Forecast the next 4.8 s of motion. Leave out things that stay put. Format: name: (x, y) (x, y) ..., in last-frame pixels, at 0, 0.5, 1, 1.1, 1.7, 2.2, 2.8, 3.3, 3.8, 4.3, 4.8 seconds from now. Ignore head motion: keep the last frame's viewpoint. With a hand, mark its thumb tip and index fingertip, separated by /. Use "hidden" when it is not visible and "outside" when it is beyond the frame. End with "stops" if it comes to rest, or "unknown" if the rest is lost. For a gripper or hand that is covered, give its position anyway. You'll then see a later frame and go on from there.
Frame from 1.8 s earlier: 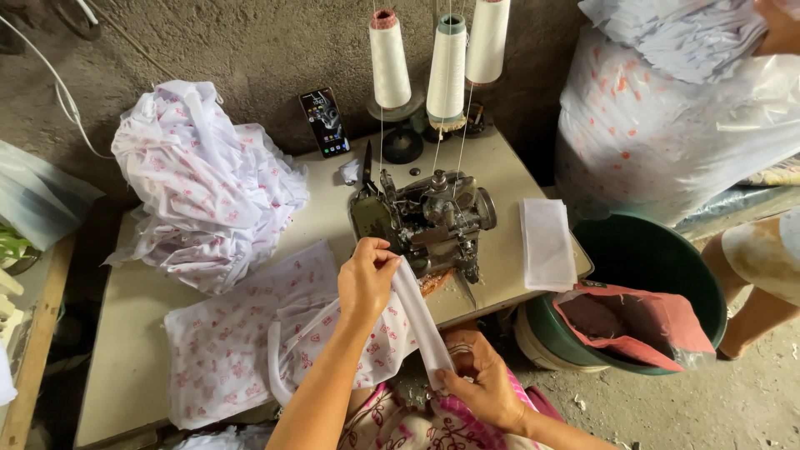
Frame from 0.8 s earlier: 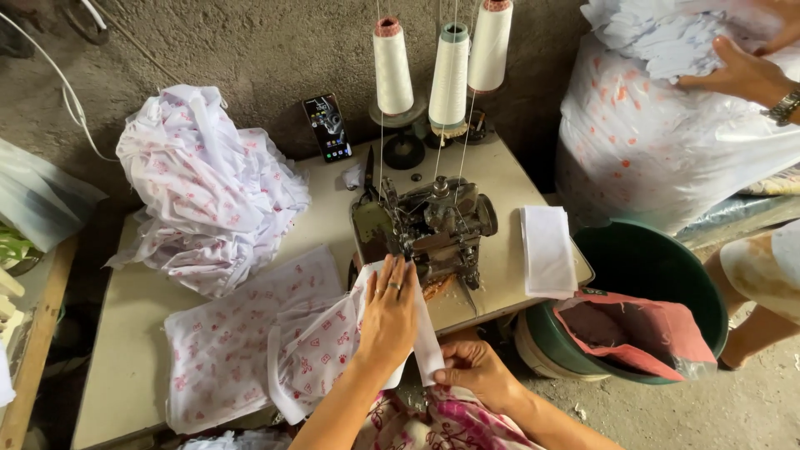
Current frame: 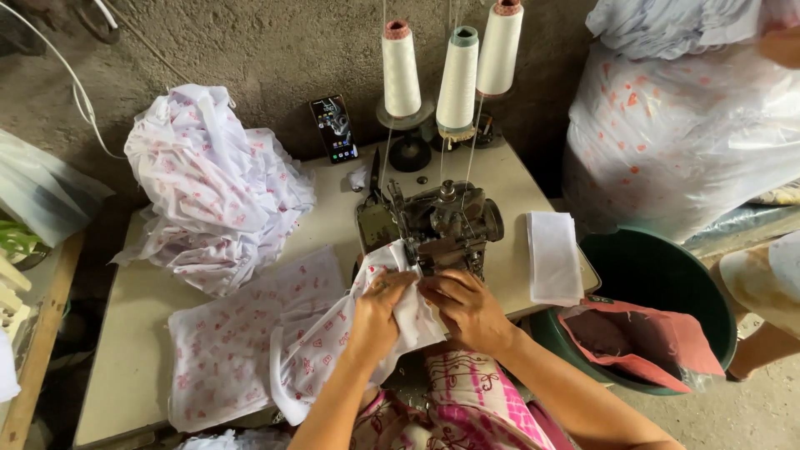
white cloth piece with pink print: (332, 335) (335, 327) (336, 320) (339, 320) (336, 320) (333, 318) (332, 319) (321, 319) (314, 338) (333, 344) (271, 373)
white fabric strip: (416, 300) (406, 275) (398, 253) (396, 250) (387, 240) (380, 234) (380, 234) (375, 231) (391, 280) hidden hidden
left hand: (404, 291)/(419, 278) (409, 288)/(419, 282) (416, 296)/(418, 286) (419, 301)/(421, 285) (408, 283)/(417, 276) (409, 276)/(412, 276) (415, 284)/(416, 286) (396, 260)/(396, 259) (387, 281)/(385, 267) (434, 312)/(439, 301) (246, 400)/(172, 380)
right hand: (438, 301)/(419, 294) (435, 293)/(418, 288) (430, 290)/(424, 290) (431, 288)/(425, 282) (427, 284)/(423, 284) (435, 284)/(421, 287) (435, 281)/(424, 284) (446, 303)/(441, 299) (420, 331)/(414, 321) (395, 364)/(387, 341) (347, 365)/(336, 357)

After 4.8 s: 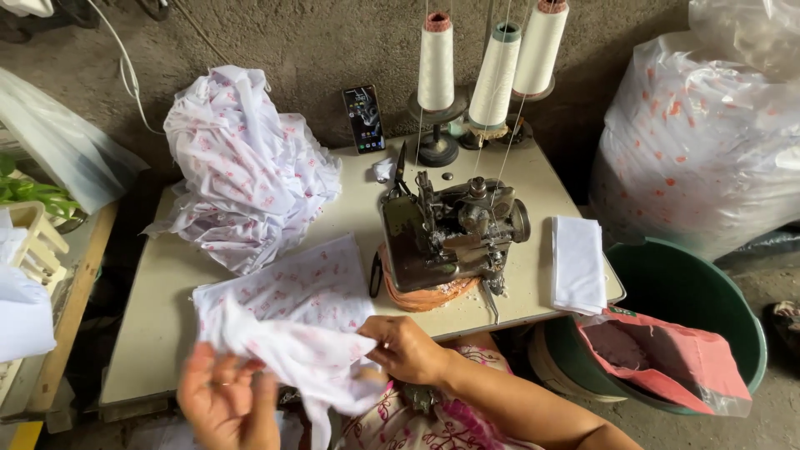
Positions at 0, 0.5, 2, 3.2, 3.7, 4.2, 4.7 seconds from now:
white cloth piece with pink print: (294, 354) (256, 234) (245, 148) hidden hidden hidden hidden
white cloth piece with pink print: (285, 290) (285, 290) (285, 290) (285, 290) (257, 346) (278, 344) (297, 328)
left hand: (270, 377)/(202, 352) (214, 208)/(196, 198) (261, 157)/(251, 149) (360, 358)/(357, 345) (336, 336)/(337, 338) (323, 335)/(325, 333) (282, 321)/(287, 320)
right hand: (366, 353)/(356, 344) (397, 348)/(389, 318) (399, 348)/(393, 337) (389, 352)/(386, 349) (353, 342)/(354, 313) (329, 326)/(331, 328) (340, 340)/(345, 333)

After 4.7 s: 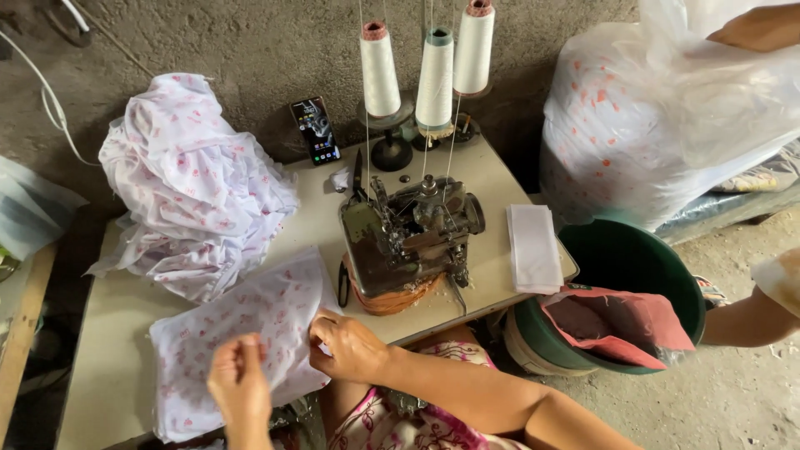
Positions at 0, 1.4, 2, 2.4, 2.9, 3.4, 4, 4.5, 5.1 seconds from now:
white cloth piece with pink print: (250, 331) (261, 349) (257, 371) (322, 338) (320, 340) (323, 335) (331, 336) stops
left hand: (252, 340)/(257, 338) (219, 328)/(212, 325) (153, 310)/(156, 310) (384, 266)/(374, 255) (416, 303)/(399, 270) (428, 297)/(403, 258) (500, 294)/(505, 289) (524, 259)/(518, 255) (522, 260)/(516, 258)
right hand: (314, 351)/(319, 343) (308, 369)/(316, 317) (361, 374)/(357, 372) (386, 348)/(396, 342) (420, 352)/(416, 356) (424, 349)/(426, 346) (527, 284)/(532, 286) (528, 263)/(532, 265) (535, 262)/(534, 261)

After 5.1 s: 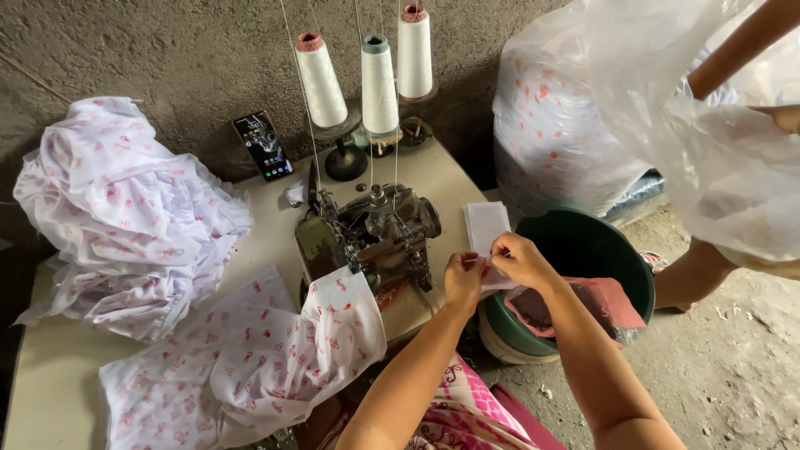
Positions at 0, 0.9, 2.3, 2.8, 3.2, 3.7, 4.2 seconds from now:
white fabric strip: (490, 240) (499, 197) (410, 302) (370, 331) (352, 343) (352, 347) (353, 325)
left hand: (482, 258)/(477, 256) (487, 295)/(492, 269) (384, 264)/(389, 271) (343, 305)/(343, 311) (315, 298)/(311, 311) (334, 295)/(318, 306) (318, 277)/(317, 269)
right hand: (495, 259)/(494, 257) (537, 176)/(530, 167) (443, 313)/(451, 316) (417, 306)/(422, 312) (399, 350)/(395, 343) (400, 391)/(403, 392) (401, 371)/(397, 368)

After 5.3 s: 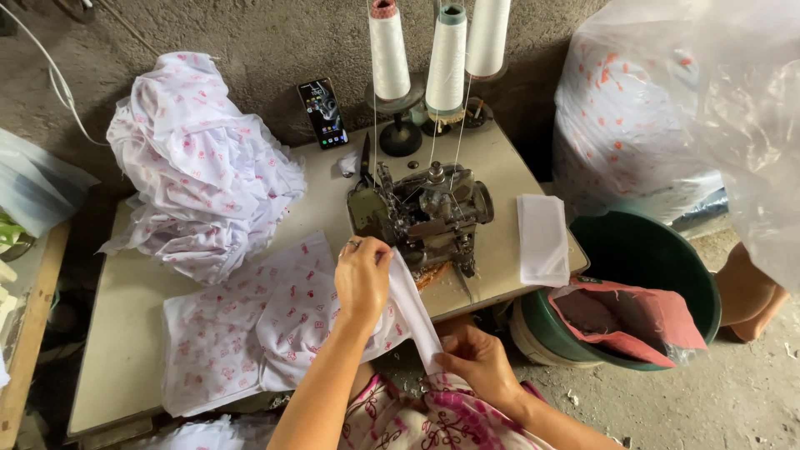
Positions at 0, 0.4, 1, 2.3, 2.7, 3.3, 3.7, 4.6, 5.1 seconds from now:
white cloth piece with pink print: (325, 325) (326, 323) (321, 321) (329, 300) (330, 301) (323, 303) (322, 293) (318, 314) (324, 319)
white fabric strip: (415, 312) (422, 332) (405, 289) (388, 236) (381, 228) (373, 223) (366, 212) (383, 295) (392, 339)
left hand: (386, 253)/(386, 257) (429, 281)/(407, 252) (405, 289)/(409, 270) (409, 289)/(410, 272) (402, 281)/(408, 272) (405, 276)/(407, 275) (404, 265)/(407, 259) (413, 272)/(409, 261) (276, 284)/(266, 275)
right hand: (435, 358)/(450, 356) (432, 366)/(433, 363) (438, 307)/(416, 300) (426, 273)/(412, 269) (422, 275)/(411, 274) (419, 269)/(413, 269) (447, 274)/(436, 279) (412, 305)/(404, 291) (379, 353)/(374, 356)

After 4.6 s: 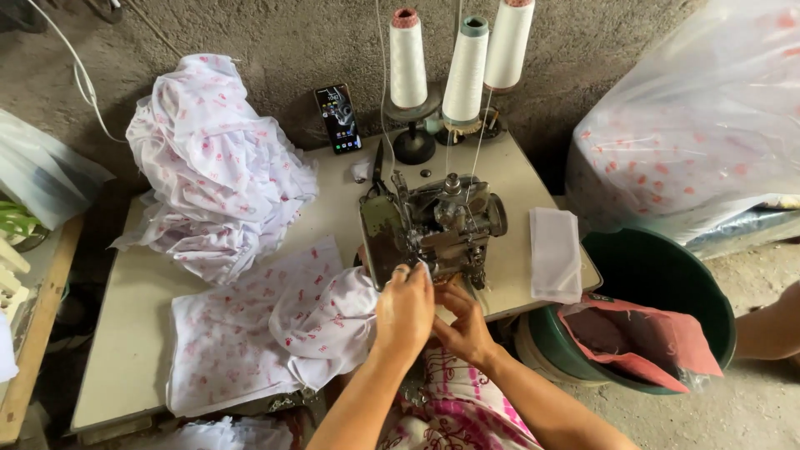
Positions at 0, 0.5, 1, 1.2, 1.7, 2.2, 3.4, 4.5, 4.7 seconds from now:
white cloth piece with pink print: (331, 319) (337, 324) (332, 315) (336, 344) (338, 380) (356, 341) (344, 332) stops
white fabric strip: (396, 302) (404, 348) (358, 359) (338, 364) (282, 377) (273, 348) stops
white fabric strip: (555, 255) (555, 255) (555, 255) (555, 255) (555, 255) (555, 255) (555, 255) (554, 242) (570, 229)
left hand: (426, 280)/(422, 269) (288, 286)/(278, 276) (290, 282)/(292, 280) (368, 332)/(363, 333) (236, 376)/(225, 367) (412, 269)/(399, 268) (474, 299)/(474, 287) (529, 320)/(537, 293) (532, 320)/(536, 293)
right hand: (425, 314)/(416, 299) (389, 361)/(384, 363) (370, 380)/(358, 340) (365, 358)/(349, 332) (384, 344)/(372, 334) (405, 334)/(399, 325) (534, 293)/(535, 282) (568, 247)/(584, 230) (610, 220)/(628, 206)

